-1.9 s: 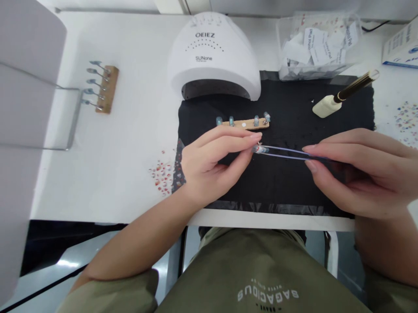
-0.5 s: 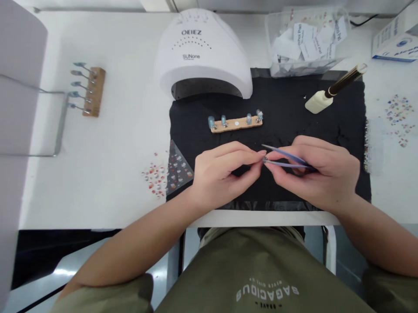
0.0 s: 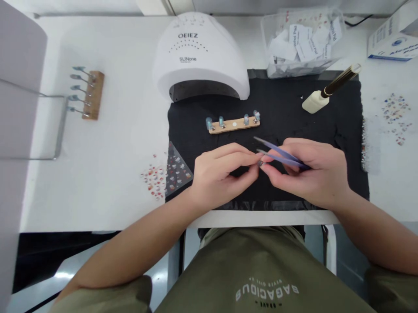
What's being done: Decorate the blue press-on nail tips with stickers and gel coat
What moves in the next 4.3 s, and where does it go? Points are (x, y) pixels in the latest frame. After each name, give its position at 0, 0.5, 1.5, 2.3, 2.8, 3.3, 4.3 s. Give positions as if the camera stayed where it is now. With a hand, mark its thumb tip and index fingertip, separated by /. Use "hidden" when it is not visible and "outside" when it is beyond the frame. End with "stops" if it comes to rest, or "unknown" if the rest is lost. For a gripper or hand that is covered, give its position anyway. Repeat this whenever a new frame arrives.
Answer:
blue decorated nail tip on metal holder: (260, 163) (253, 146) (256, 160) (263, 160) (267, 181) (270, 181) (256, 163)
blue-purple tweezers: (282, 155) (291, 115) (290, 132) stops
cream gel polish bottle: (315, 102) (315, 102) (315, 102) (268, 148) (267, 163) (267, 165) (258, 148)
gold polish cap with brush: (341, 81) (341, 81) (341, 81) (305, 131) (302, 150) (298, 152) (322, 106)
left hand: (257, 162)/(264, 168) (253, 155)/(257, 146) (260, 162)/(262, 157) (267, 172)/(269, 160) (272, 186)/(273, 180) (273, 187)/(277, 181) (265, 172)/(262, 163)
right hand: (263, 166)/(260, 166) (298, 130)/(299, 138) (320, 98)/(322, 96) (271, 156)/(292, 133) (286, 152)/(290, 154) (283, 149)/(288, 157) (321, 107)/(315, 107)

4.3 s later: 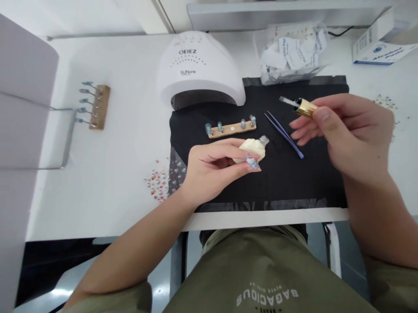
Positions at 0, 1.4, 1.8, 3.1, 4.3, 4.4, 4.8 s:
blue decorated nail tip on metal holder: (253, 163) (247, 153) (247, 154) (254, 149) (258, 152) stops
cream gel polish bottle: (253, 149) (293, 114) (293, 113) (287, 113) stops
gold polish cap with brush: (308, 109) (338, 96) (325, 96) (309, 137) (296, 146) stops
left hand: (261, 171)/(258, 162) (261, 165)/(255, 156) (260, 164)/(254, 157) (252, 154)/(259, 149) (249, 156)/(265, 152) stops
right hand: (308, 110)/(303, 110) (287, 125)/(318, 116) (292, 123)/(313, 110) (301, 143)/(304, 127) (289, 141)/(290, 139) (290, 141)/(290, 141) (293, 137)/(294, 144)

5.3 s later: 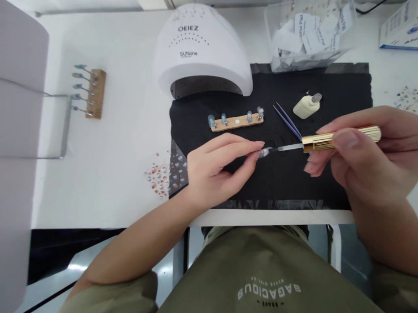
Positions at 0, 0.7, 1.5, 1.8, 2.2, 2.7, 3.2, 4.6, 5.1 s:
gold polish cap with brush: (330, 141) (323, 137) (323, 138) (321, 139) (319, 141) (331, 135) (320, 140) (338, 136) (330, 131)

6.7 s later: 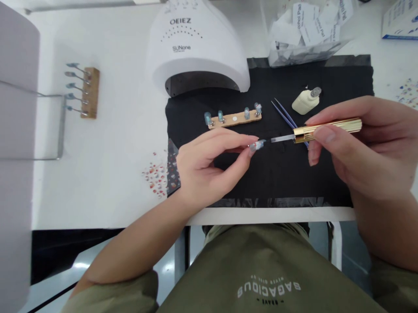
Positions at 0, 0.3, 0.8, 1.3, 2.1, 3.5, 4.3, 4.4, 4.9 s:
blue decorated nail tip on metal holder: (257, 145) (258, 146) (258, 146) (257, 146) (257, 137) stops
left hand: (252, 148)/(266, 149) (253, 147)/(266, 147) (254, 147)/(266, 148) (253, 146)/(267, 149) (258, 147)/(257, 142) (262, 146)/(256, 142) (263, 147)/(255, 144) (262, 146)/(251, 143) (258, 147)/(253, 143)
right hand: (307, 128)/(309, 118) (313, 127)/(319, 112) (314, 124)/(316, 116) (312, 128)/(314, 118) (307, 137)/(316, 117) (302, 139)/(312, 118) (302, 132)/(308, 115) (305, 127)/(310, 114) (308, 138)/(316, 118)

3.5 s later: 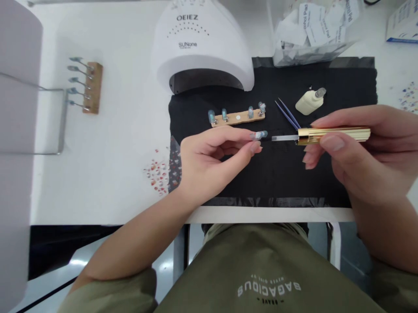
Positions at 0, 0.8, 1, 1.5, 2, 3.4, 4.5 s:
gold polish cap with brush: (323, 136) (317, 133) (318, 131) (326, 137) hidden (334, 137) (324, 145)
left hand: (267, 145)/(260, 141) (268, 146)/(260, 143) (267, 145)/(256, 142) (263, 146)/(258, 142) (262, 146)/(257, 141) (259, 147)/(265, 142) (256, 146)/(267, 143)
right hand: (308, 139)/(319, 119) (307, 132)/(315, 115) (311, 128)/(316, 114) (314, 138)/(323, 118) unknown

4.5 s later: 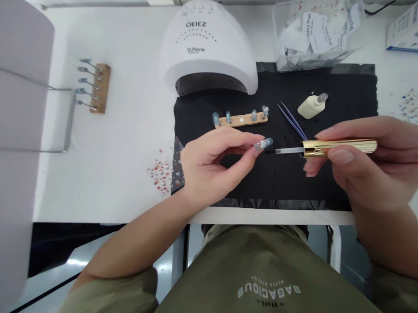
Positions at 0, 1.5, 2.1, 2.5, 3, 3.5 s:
blue decorated nail tip on metal holder: (264, 143) (271, 156) stops
left hand: (261, 147)/(272, 145) (256, 151)/(273, 151) (256, 149)/(271, 152) (254, 148)/(269, 151) (253, 148)/(271, 151) (256, 150)/(274, 154)
right hand: (317, 153)/(326, 128) (323, 144)/(314, 143) (317, 136)/(309, 144) (324, 124)/(316, 133) (326, 132)/(317, 140) (325, 139)/(316, 145)

